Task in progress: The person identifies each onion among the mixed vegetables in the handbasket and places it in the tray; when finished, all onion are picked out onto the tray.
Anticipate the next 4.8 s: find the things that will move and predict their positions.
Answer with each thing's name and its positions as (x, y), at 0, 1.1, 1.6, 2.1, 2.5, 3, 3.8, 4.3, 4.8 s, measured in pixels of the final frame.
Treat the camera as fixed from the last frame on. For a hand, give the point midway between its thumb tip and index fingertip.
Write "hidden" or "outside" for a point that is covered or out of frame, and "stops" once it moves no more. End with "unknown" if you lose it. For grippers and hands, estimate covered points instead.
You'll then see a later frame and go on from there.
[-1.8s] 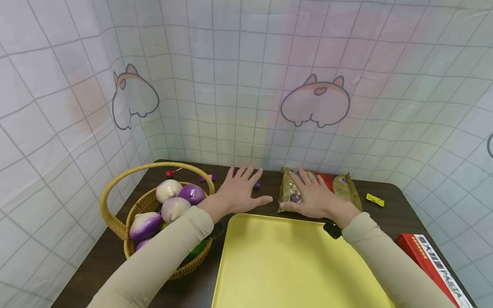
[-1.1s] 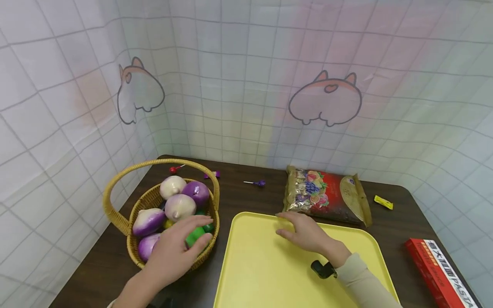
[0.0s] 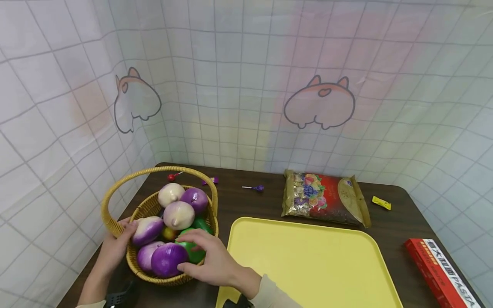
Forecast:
dark purple onion: (169, 259) (194, 241) (239, 230) (255, 226) (248, 234) (245, 235) (239, 232) stops
right hand: (181, 249) (195, 238) (237, 225) (253, 224) (248, 231) (247, 230) (250, 226) (228, 223) (189, 218)

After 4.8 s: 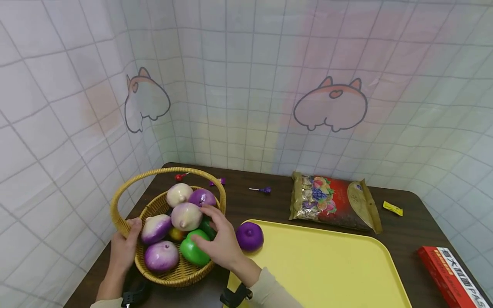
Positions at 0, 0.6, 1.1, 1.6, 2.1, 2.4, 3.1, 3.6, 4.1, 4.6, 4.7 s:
white onion with purple base: (186, 216) (185, 219) (184, 218) (184, 221) (193, 229) (217, 242) (271, 238) (289, 236) (284, 241) (281, 242) (280, 243)
right hand: (197, 219) (186, 217) (187, 217) (186, 217) (191, 224) (212, 235) (264, 232) (283, 230) (281, 234) stops

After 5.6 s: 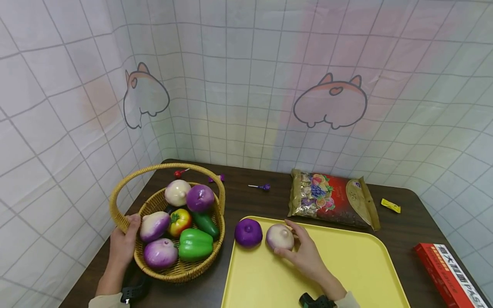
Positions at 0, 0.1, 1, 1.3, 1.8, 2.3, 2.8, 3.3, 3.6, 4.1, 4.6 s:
purple onion: (161, 254) (161, 254) (161, 254) (161, 254) (159, 251) (156, 252) (155, 254) (160, 251) (167, 248) (207, 240) (255, 242)
right hand: (279, 231) (281, 228) (211, 236) (176, 239) (157, 245) (152, 252) (155, 250) (159, 246) (166, 243) (203, 236) (251, 238)

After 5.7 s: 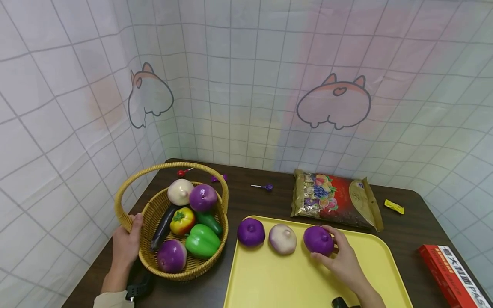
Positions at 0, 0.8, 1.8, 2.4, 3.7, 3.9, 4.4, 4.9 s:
white and purple onion: (203, 198) (203, 198) (203, 198) (203, 198) (192, 207) (192, 211) (205, 224) (238, 238)
right hand: (313, 235) (311, 238) (254, 231) (192, 216) (191, 201) (191, 203) (204, 219) (235, 233)

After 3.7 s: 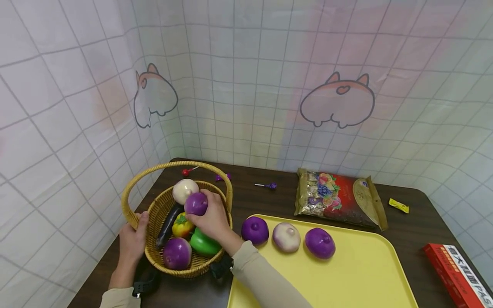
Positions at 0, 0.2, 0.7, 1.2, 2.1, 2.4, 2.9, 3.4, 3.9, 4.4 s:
white and purple onion: (196, 205) (197, 209) (210, 222) (243, 235) (260, 267) (259, 266) (257, 263) (259, 261) stops
right hand: (196, 200) (196, 202) (209, 217) (239, 231) (257, 264) (257, 265) (258, 262) (260, 260) (267, 252) (229, 237)

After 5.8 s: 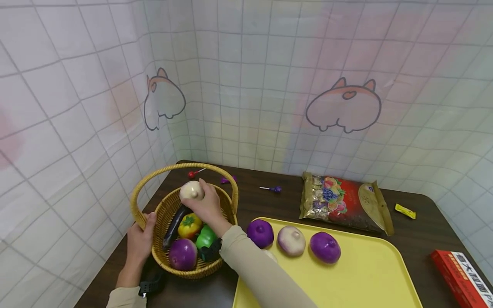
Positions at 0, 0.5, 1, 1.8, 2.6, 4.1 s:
white onion: (192, 193) (185, 199) (183, 200) (187, 220) (272, 243) (298, 275)
right hand: (194, 187) (186, 195) (183, 196) (188, 213) (271, 239) (297, 268)

